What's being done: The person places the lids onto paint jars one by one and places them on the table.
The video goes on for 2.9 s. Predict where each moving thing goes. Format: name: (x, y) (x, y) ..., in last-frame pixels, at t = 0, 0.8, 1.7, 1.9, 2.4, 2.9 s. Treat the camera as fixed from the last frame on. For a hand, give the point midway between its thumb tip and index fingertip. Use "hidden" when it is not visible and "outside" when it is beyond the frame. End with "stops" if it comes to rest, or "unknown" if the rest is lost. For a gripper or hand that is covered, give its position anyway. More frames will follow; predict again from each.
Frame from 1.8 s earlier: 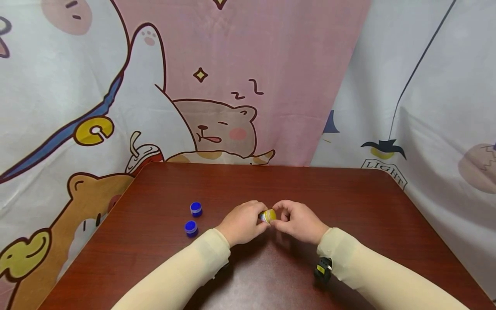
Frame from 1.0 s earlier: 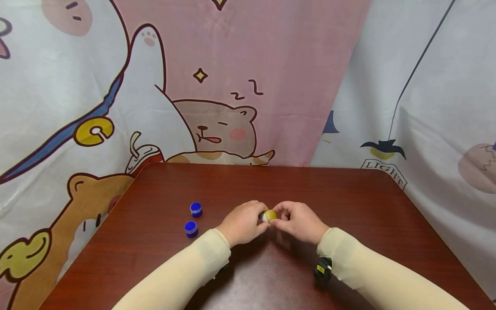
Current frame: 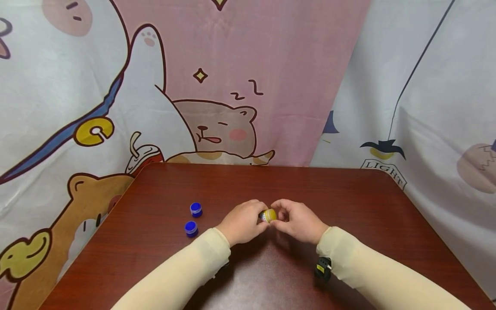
small yellow paint jar with lid: (269, 215) (269, 216) (263, 212) (257, 208) (240, 203) (234, 207)
left hand: (271, 220) (270, 222) (266, 217) (261, 213) (244, 206) (238, 212)
right hand: (274, 220) (273, 222) (270, 216) (275, 210) (292, 201) (305, 197)

